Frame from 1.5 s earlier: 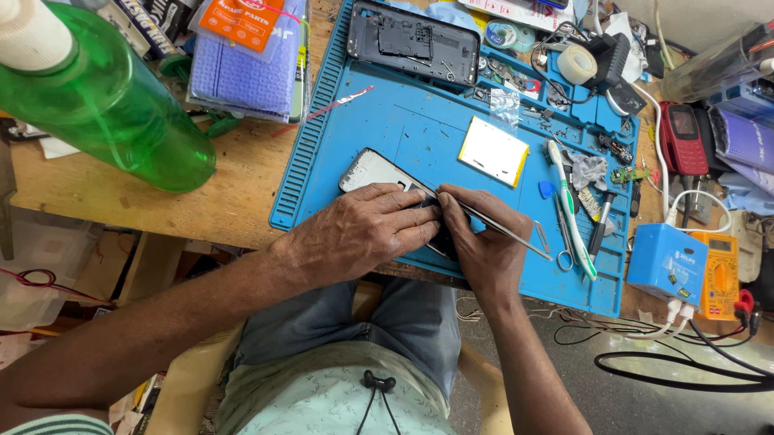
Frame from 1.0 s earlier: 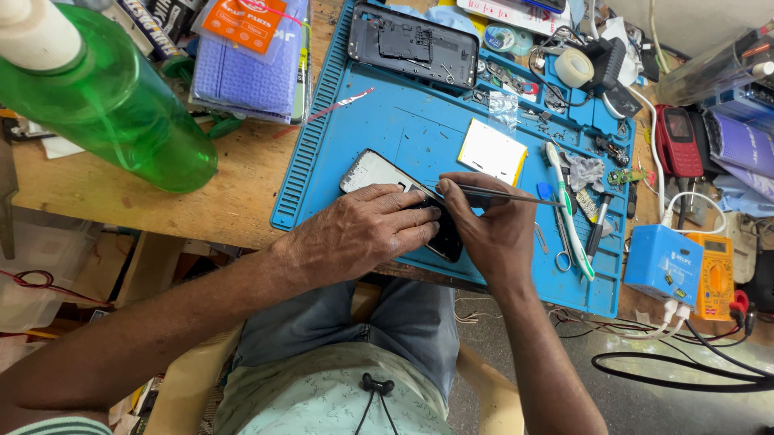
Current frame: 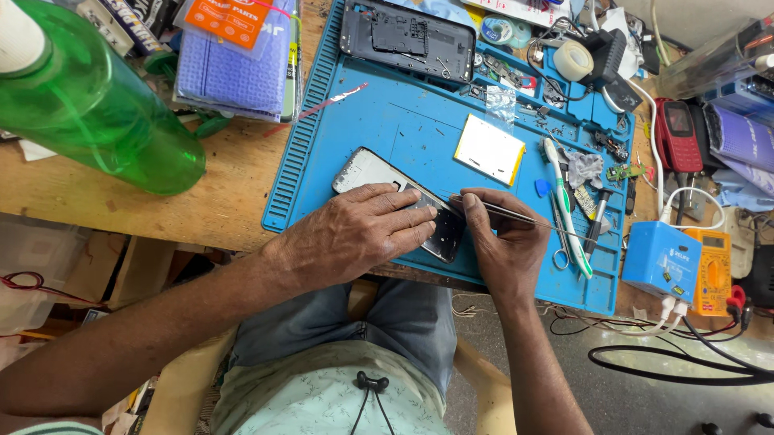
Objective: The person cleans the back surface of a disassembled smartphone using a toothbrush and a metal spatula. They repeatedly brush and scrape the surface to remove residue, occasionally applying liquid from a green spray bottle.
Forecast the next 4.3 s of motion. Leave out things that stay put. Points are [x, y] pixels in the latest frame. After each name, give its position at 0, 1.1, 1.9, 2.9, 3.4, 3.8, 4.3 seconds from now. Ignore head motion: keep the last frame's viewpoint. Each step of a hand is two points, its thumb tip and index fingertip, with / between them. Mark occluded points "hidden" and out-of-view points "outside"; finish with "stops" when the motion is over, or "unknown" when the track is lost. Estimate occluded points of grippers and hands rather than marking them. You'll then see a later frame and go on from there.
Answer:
long metal tweezer-like spatula: [518, 216] [519, 222] [521, 226] [527, 238] [510, 248] [526, 244] [536, 242]
right hand: [468, 200]/[465, 192] [472, 205]/[470, 197] [469, 205]/[467, 198] [475, 213]/[475, 205] [463, 217]/[465, 207] [476, 214]/[478, 205] [483, 216]/[485, 208]

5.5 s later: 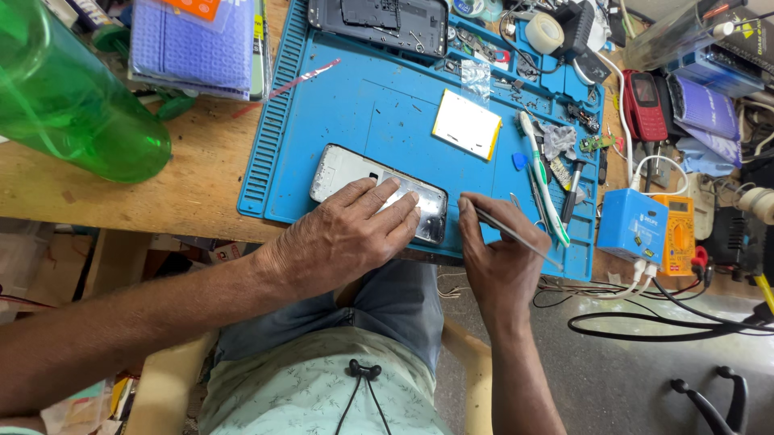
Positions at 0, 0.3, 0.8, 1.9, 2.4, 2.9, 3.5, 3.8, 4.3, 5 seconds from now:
disassembled smartphone frame: [379, 195] [378, 194] [379, 197] [380, 195] [380, 205] [379, 208] stops
long metal tweezer-like spatula: [513, 233] [509, 240] [519, 234] [516, 214] [507, 261] [494, 270] [481, 269] stops
left hand: [386, 232]/[409, 205] [388, 231]/[409, 204] [391, 233]/[412, 205] [385, 232]/[413, 202] [392, 250]/[386, 176] [395, 256]/[378, 197] [396, 258]/[375, 199] [395, 257]/[373, 200] [394, 260]/[376, 197] [396, 260]/[373, 203]
right hand: [467, 207]/[467, 199] [462, 207]/[466, 198] [468, 205]/[470, 194] [465, 199]/[469, 190] [461, 220]/[462, 210] [457, 225]/[460, 216] [449, 228]/[458, 216] [450, 225]/[458, 213] [448, 223]/[455, 210] [449, 219]/[455, 207]

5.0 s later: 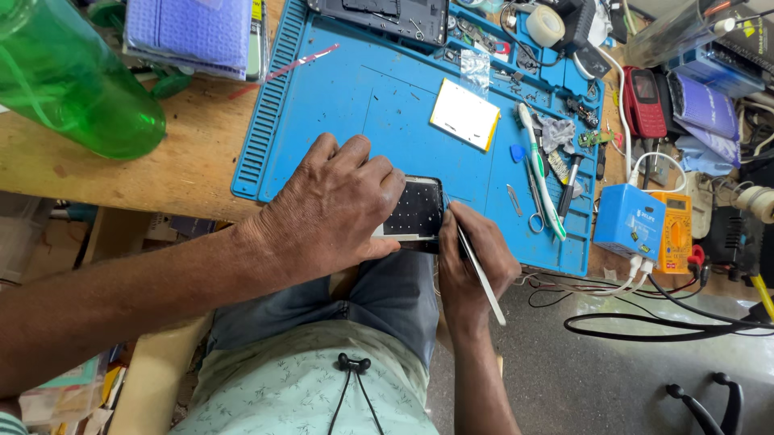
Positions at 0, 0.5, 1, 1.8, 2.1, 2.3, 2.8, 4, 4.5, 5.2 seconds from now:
long metal tweezer-like spatula: [476, 265] [480, 256] [489, 269] [500, 262] [513, 264] [565, 299] [520, 193] [513, 192] stops
green and white toothbrush: [539, 172] [539, 172] [539, 172] [539, 172] [539, 172] [539, 172] [539, 172] [490, 230] [495, 225] [435, 182]
left hand: [392, 254]/[370, 194] [389, 252]/[370, 194] [391, 253]/[370, 190] [388, 250]/[366, 187] [386, 249]/[367, 183] [403, 273]/[392, 185] [373, 254]/[380, 176] [372, 238]/[402, 217] stops
right hand: [447, 213]/[454, 202] [450, 214]/[456, 200] [454, 224]/[459, 214] [461, 221]/[463, 210] [474, 224]/[477, 214] [528, 246]/[531, 237] [492, 213]/[512, 236] [492, 242]/[475, 220] [492, 235]/[487, 207] [440, 195]/[428, 174]

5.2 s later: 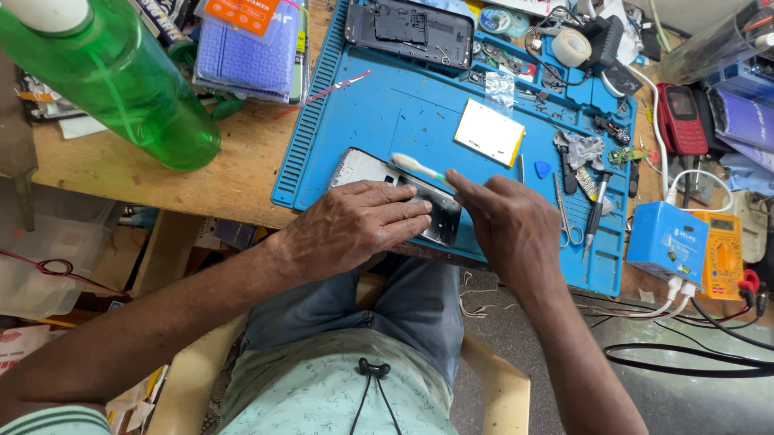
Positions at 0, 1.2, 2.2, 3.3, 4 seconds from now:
disassembled smartphone frame: [395, 198] [390, 205] [394, 205] [437, 190] [511, 218]
long metal tweezer-like spatula: [522, 175] [522, 175] [522, 175] [553, 196] [623, 315]
green and white toothbrush: [457, 186] [439, 189] [463, 202] [597, 198] [597, 198]
left hand: [400, 234]/[426, 215] [404, 243]/[424, 224] [398, 237]/[423, 221] [401, 227]/[435, 210] [455, 320]/[466, 307]
right hand: [464, 199]/[451, 179] [445, 197]/[428, 172] [468, 213]/[455, 189] [515, 219]/[534, 219] [529, 315]/[527, 299]

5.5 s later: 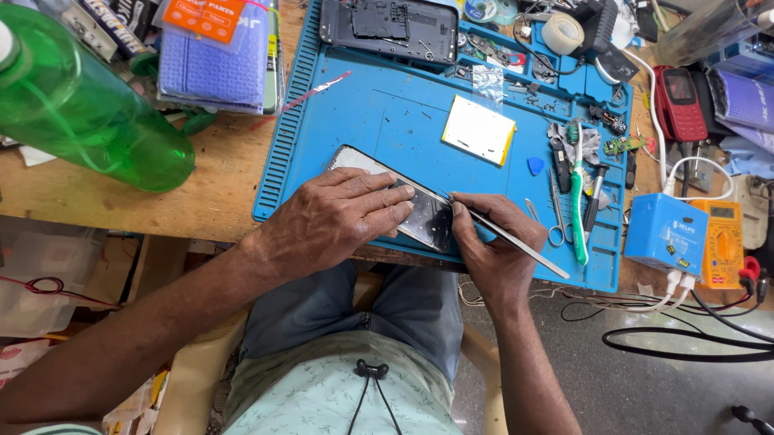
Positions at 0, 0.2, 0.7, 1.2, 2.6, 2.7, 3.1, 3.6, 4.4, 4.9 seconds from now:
disassembled smartphone frame: [391, 199] [391, 199] [390, 198] [393, 198] [376, 200] [378, 200] [376, 199] [373, 203] stops
long metal tweezer-like spatula: [510, 238] [511, 238] [512, 234] [532, 235] [472, 186] [475, 191] [474, 183] [474, 189] [462, 201] [478, 182]
right hand: [457, 207]/[459, 196] [458, 207]/[459, 196] [455, 205]/[457, 192] [474, 206]/[474, 195] [416, 177]/[414, 166] [415, 178]/[415, 166] [416, 173]/[415, 161] [412, 174]/[411, 164] [410, 189]/[400, 174] [416, 170]/[409, 161]

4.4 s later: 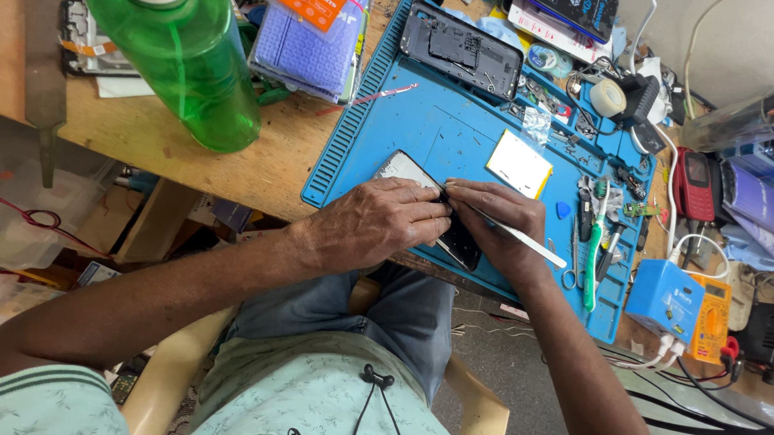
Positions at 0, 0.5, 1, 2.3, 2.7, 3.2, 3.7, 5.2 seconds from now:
disassembled smartphone frame: [427, 210] [429, 211] [428, 209] [426, 208] [427, 210] [426, 211] [426, 212] [449, 329]
long metal tweezer-like spatula: [508, 230] [525, 215] [522, 216] [506, 210] [508, 211] [502, 204] [505, 208] [572, 337]
green and white toothbrush: [595, 244] [595, 244] [595, 244] [595, 244] [595, 244] [595, 244] [595, 244] [454, 245]
left hand: [424, 237]/[446, 220] [423, 238]/[443, 219] [424, 236]/[445, 218] [426, 240]/[442, 222] [425, 240]/[444, 220] [427, 240]/[441, 224] [425, 241]/[442, 223] [272, 239]/[115, 149]
right hand: [457, 207]/[454, 191] [467, 190]/[462, 181] [463, 193]/[461, 182] [451, 186]/[448, 173] [453, 188]/[451, 176] [448, 183]/[444, 171] [451, 189]/[448, 176] [447, 265]/[456, 202]

